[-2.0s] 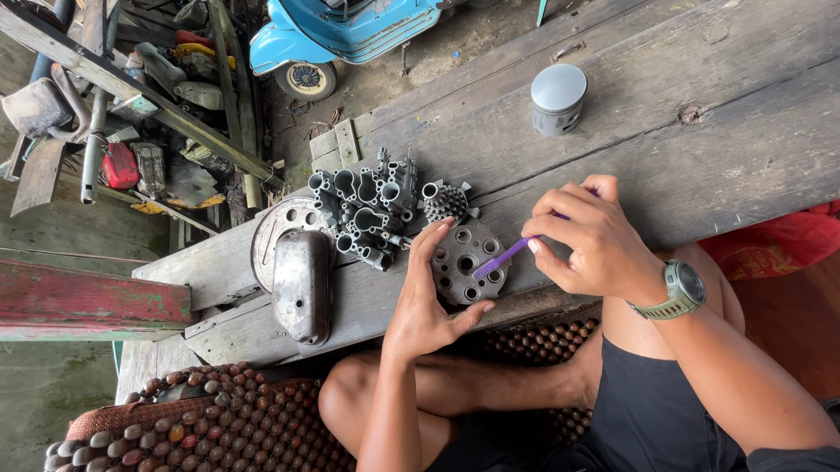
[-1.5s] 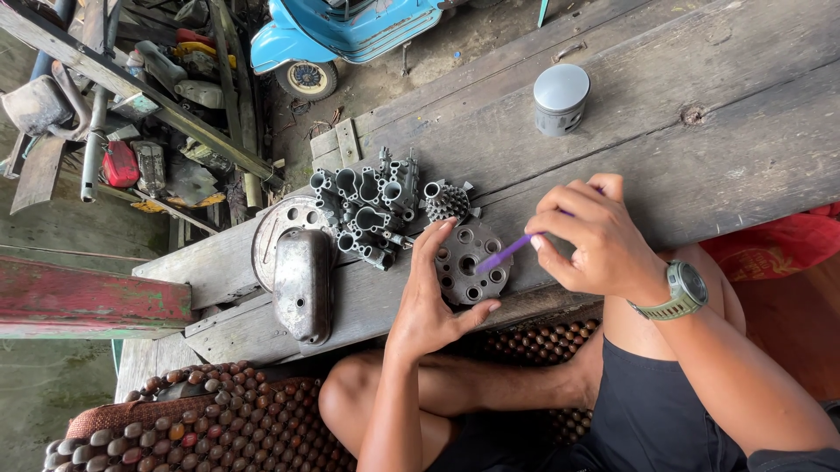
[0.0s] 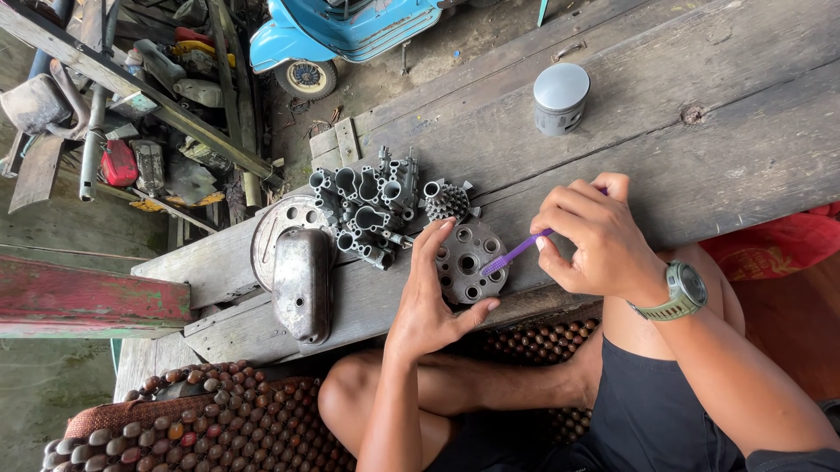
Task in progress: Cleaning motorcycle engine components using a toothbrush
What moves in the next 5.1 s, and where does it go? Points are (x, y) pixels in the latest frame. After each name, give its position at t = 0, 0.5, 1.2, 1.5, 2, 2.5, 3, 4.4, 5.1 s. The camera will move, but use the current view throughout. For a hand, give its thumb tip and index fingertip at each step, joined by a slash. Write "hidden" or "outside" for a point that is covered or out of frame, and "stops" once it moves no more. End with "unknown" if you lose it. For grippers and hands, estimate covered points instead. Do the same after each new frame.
purple toothbrush: (535, 237) (538, 228) (538, 239) (539, 239) (538, 229) (539, 229) (542, 240) (528, 254) (523, 249)
right hand: (541, 235)/(544, 237) (547, 226)/(548, 227) (547, 236)/(549, 238) (547, 236)/(549, 238) (546, 226)/(547, 231) (547, 227)/(545, 230) (551, 236)/(555, 242) (539, 248)/(544, 256) (537, 244)/(538, 248)

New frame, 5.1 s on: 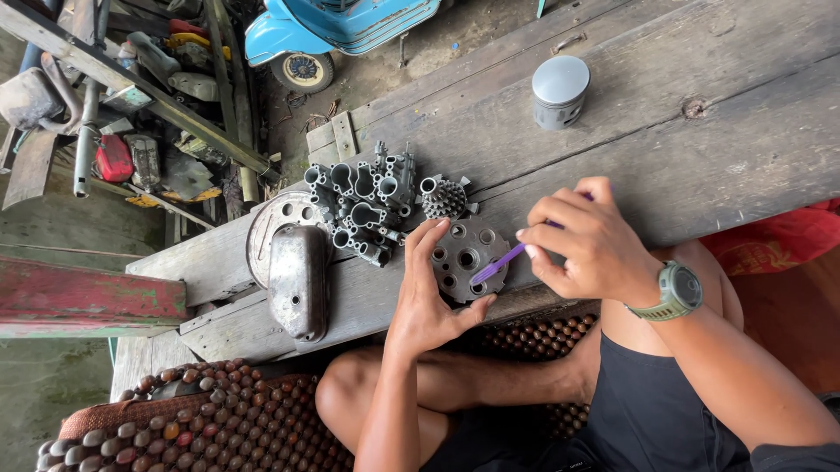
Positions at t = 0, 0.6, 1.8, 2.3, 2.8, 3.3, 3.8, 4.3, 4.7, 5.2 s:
purple toothbrush: (521, 246) (516, 245) (510, 242) (515, 249) (511, 235) (513, 247) (519, 223) (515, 233) (517, 228) (518, 226)
left hand: (493, 300)/(443, 222) (496, 300)/(444, 222) (498, 299)/(450, 225) (497, 300)/(450, 226) (497, 302)/(440, 223) (511, 305)/(458, 225) (505, 303)/(447, 232) (498, 300)/(446, 233) stops
right hand: (535, 241)/(536, 246) (526, 241)/(525, 248) (519, 239)/(513, 244) (521, 246)/(517, 251) (522, 232)/(514, 233) (520, 245)/(517, 247) (528, 225)/(525, 221) (526, 231)/(532, 240) (531, 225)/(537, 234) (530, 224)/(531, 231)

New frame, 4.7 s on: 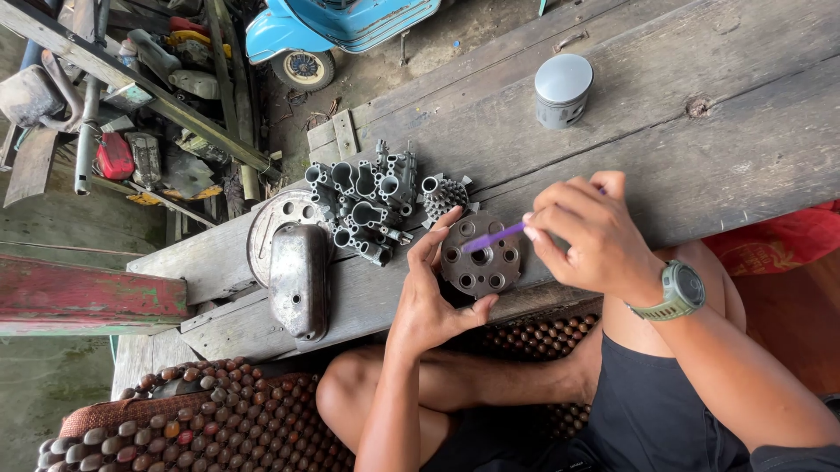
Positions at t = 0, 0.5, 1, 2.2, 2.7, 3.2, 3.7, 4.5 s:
purple toothbrush: (520, 227) (520, 225) (515, 223) (529, 213) stops
left hand: (497, 299)/(446, 234) (497, 300)/(446, 235) (499, 300)/(448, 235) (494, 305)/(446, 216) (496, 306)/(448, 215) (499, 307)/(450, 215) (500, 308)/(446, 222) (498, 309)/(447, 224)
right hand: (534, 224)/(540, 234) (532, 223)/(533, 230) (526, 219)/(516, 219) (527, 221)/(516, 220) (536, 219)/(523, 216) (528, 225)/(517, 224) (529, 216)/(516, 207) (535, 219)/(516, 208)

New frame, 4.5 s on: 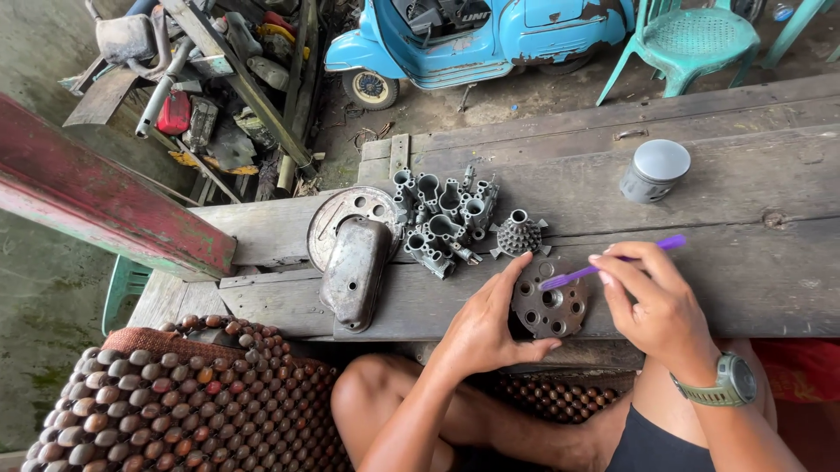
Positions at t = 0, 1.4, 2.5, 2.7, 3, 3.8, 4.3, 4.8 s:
purple toothbrush: (606, 264) (624, 259) (625, 260) (615, 267) (614, 269) (643, 285) (635, 292) (614, 301)
left hand: (555, 347)/(526, 254) (562, 352)/(531, 258) (562, 352)/(537, 254) (562, 353)/(536, 254) (564, 352)/(539, 253) (559, 350)/(524, 248) (570, 350)/(526, 253) (578, 344)/(535, 248)
right hand: (610, 273)/(594, 258) (625, 267)/(620, 262) (624, 268)/(618, 264) (614, 274)/(607, 272) (613, 277)/(606, 277) (645, 288)/(636, 278) (642, 301)/(638, 290) (624, 310)/(619, 300)

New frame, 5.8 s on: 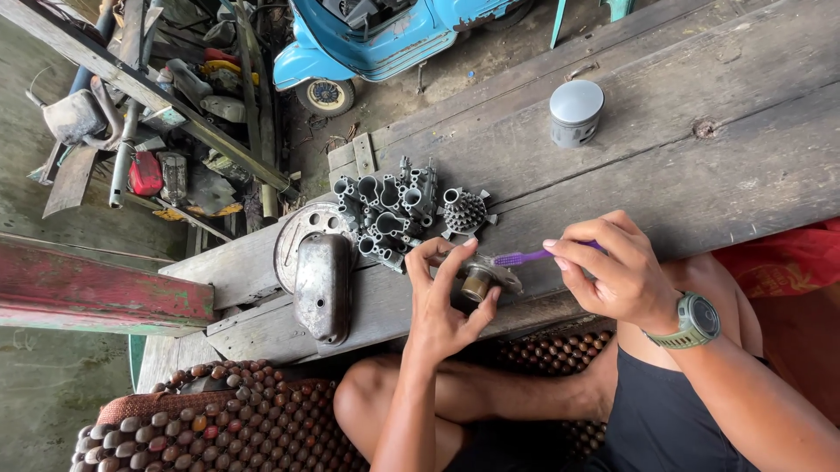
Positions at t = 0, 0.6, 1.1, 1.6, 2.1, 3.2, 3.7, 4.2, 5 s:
purple toothbrush: (551, 252) (555, 243) (536, 247) (531, 242) (534, 223) (542, 229) (549, 221) (539, 222) (539, 221)
round perforated metal clutch plate with hub: (479, 274) (476, 266) (475, 267) (479, 266) (475, 262) (472, 256) (471, 259) (469, 258) (476, 261)
left hand: (500, 292)/(472, 239) (495, 290)/(448, 233) (499, 295)/(434, 235) (503, 293)/(436, 234) (500, 287)/(439, 235) (491, 279)/(431, 242) (484, 278)/(435, 244) (487, 282)/(436, 250) (495, 284)/(460, 241)
right hand: (563, 254)/(550, 247) (567, 246)/(555, 239) (552, 248)/(532, 246) (548, 242)/(514, 246) (560, 221)/(521, 224) (544, 235)/(523, 232) (554, 230)/(533, 223) (552, 225)/(522, 225) (537, 232)/(520, 224)

